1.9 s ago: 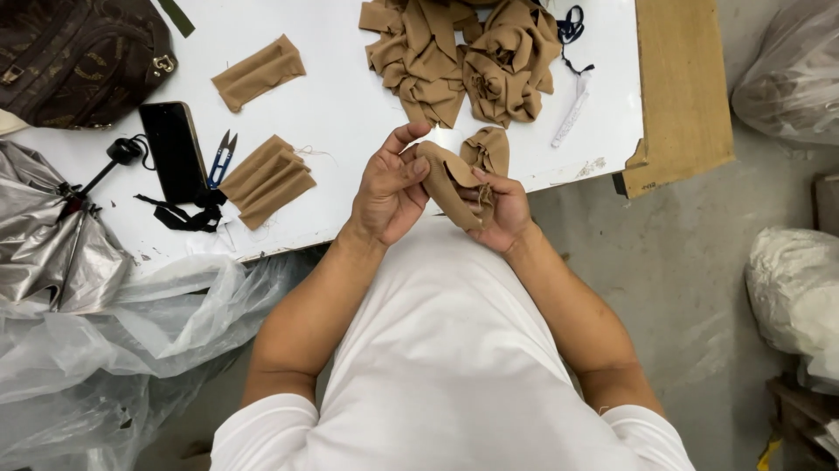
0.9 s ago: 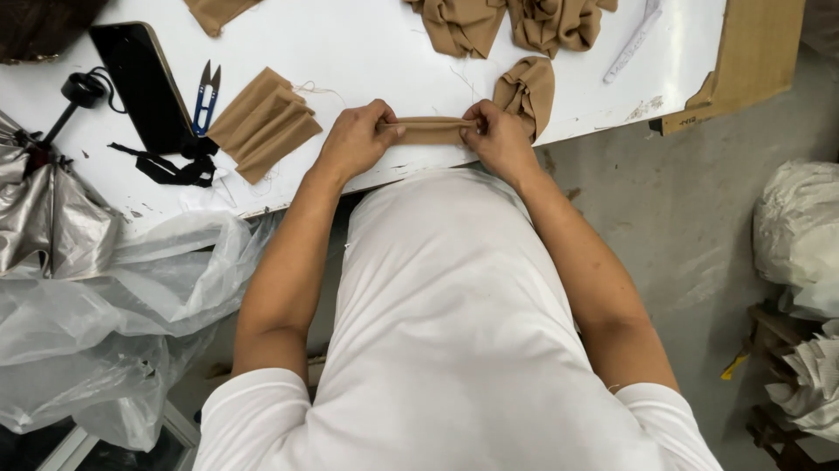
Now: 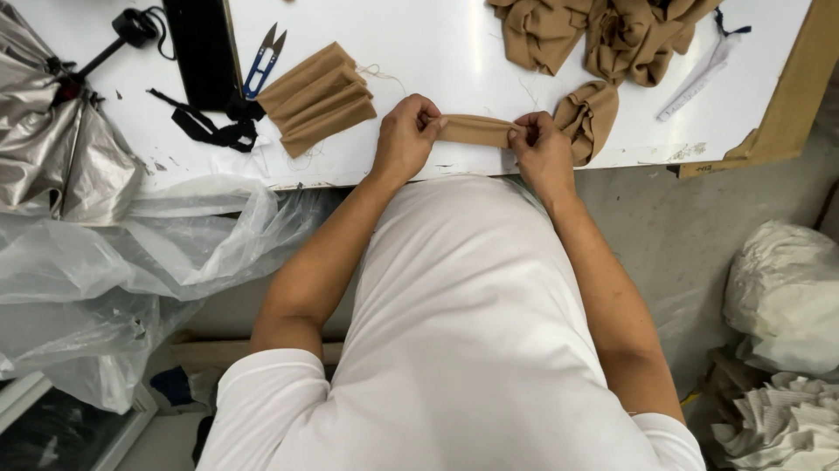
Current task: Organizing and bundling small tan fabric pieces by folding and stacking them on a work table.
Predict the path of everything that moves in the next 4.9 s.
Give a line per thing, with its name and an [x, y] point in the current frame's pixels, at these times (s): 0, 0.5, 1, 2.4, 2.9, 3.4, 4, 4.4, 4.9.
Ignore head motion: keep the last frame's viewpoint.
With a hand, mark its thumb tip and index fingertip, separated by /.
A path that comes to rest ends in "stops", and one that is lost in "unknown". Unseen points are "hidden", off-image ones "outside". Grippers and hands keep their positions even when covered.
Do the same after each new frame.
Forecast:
tan fabric loop: [475, 130] [370, 143] [348, 131] [344, 117] stops
tan fabric loop: [583, 118] [583, 118] [583, 118] [564, 123] [557, 122] [582, 130] [608, 145] [599, 150] [602, 153]
tan fabric loop: hidden hidden hidden [573, 118] [579, 133] [606, 130] stops
left hand: [442, 122]/[435, 118] [320, 151]/[317, 152] [303, 148]/[295, 145] [525, 127]/[522, 116] [551, 101]/[548, 98] [574, 122]/[566, 121] [566, 127]/[570, 143] [567, 148]/[566, 123] [554, 127]/[550, 133]
right hand: [513, 133]/[519, 126] [402, 124]/[402, 117] [406, 110]/[405, 89] [581, 141]/[593, 121] [609, 130]/[604, 126] [583, 144]/[591, 135] [665, 156]/[647, 177] [642, 143]/[633, 168] [645, 148]/[633, 166]

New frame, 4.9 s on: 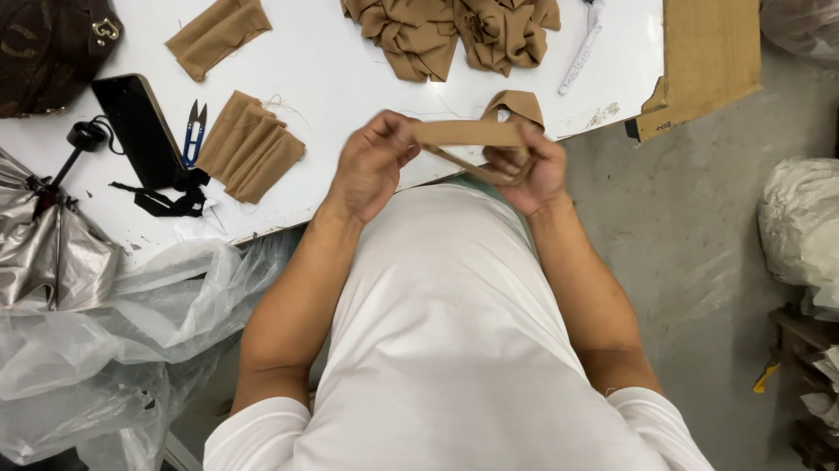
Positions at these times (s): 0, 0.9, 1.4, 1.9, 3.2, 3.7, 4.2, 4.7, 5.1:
tan fabric loop: [468, 141] [401, 163] [399, 164] [371, 169] [284, 181] stops
tan fabric loop: [515, 113] [515, 113] [515, 113] [515, 113] [515, 113] [509, 126] [504, 120] [515, 118] [488, 113]
left hand: [413, 130]/[414, 136] [366, 181]/[363, 164] [372, 168]/[365, 166] [343, 183]/[328, 169] [285, 172]/[289, 167] [487, 117]/[477, 119] [478, 91]/[475, 69] [483, 119]/[479, 88] [443, 97]/[451, 84]
right hand: [525, 126]/[520, 145] [440, 168]/[441, 151] [432, 161]/[439, 150] [398, 158]/[404, 143] [579, 130]/[591, 124] [533, 133]/[540, 137] [536, 133]/[536, 100] [572, 96]/[565, 107] [537, 121]/[539, 116]

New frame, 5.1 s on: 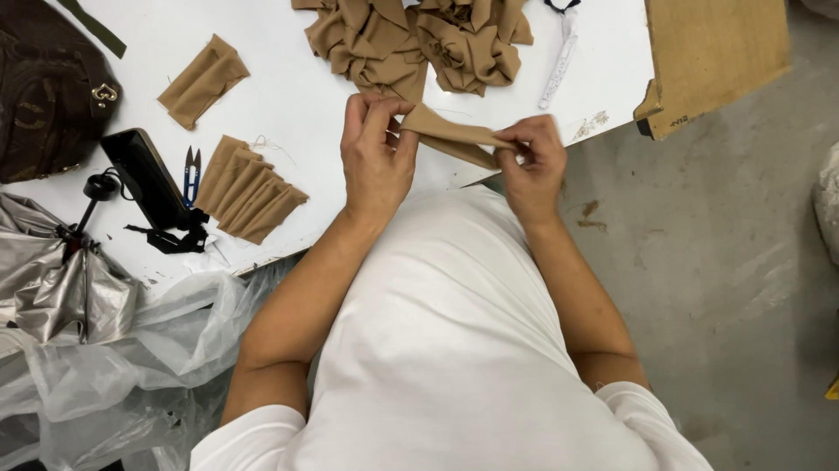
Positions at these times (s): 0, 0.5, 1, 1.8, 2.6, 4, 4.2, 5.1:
tan fabric loop: [455, 136] [471, 165] [415, 168] [195, 33] outside outside outside hidden
tan fabric loop: hidden hidden hidden hidden hidden [475, 61] [472, 100] [441, 149]
left hand: [404, 126]/[409, 114] [422, 174]/[430, 176] [381, 160]/[380, 172] [164, 54]/[153, 53] [149, 77]/[143, 59] [418, 121]/[418, 94] [447, 124]/[450, 87] [424, 148]/[421, 149]
right hand: [509, 139]/[509, 134] [513, 157]/[514, 147] [464, 141]/[452, 161] [233, 6]/outside [276, 19]/[283, 19] [486, 75]/[493, 71] [515, 94]/[503, 82] [467, 159]/[467, 144]

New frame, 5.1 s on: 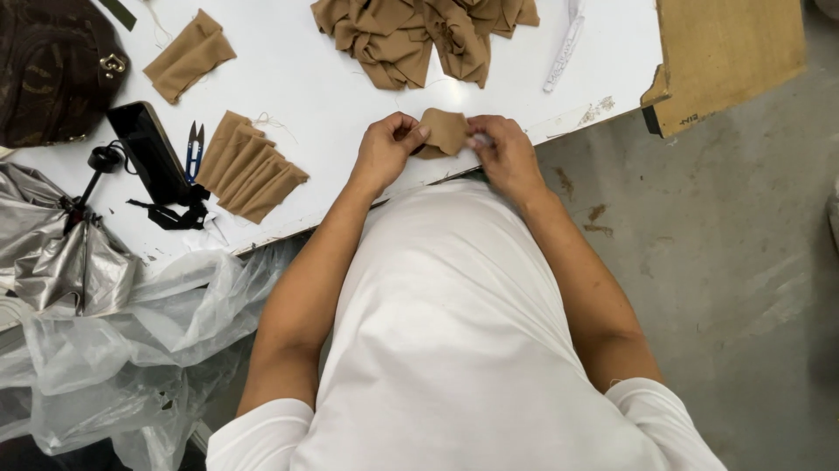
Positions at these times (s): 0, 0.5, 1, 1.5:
tan fabric loop: [442, 132] [435, 134] [434, 132] [458, 137]
left hand: [424, 130]/[422, 132] [395, 97]/[420, 95] [393, 115]/[397, 88] [404, 142]/[410, 117]
right hand: [467, 143]/[468, 127] [471, 136]/[464, 134] [474, 144]/[470, 141] [510, 116]/[510, 122]

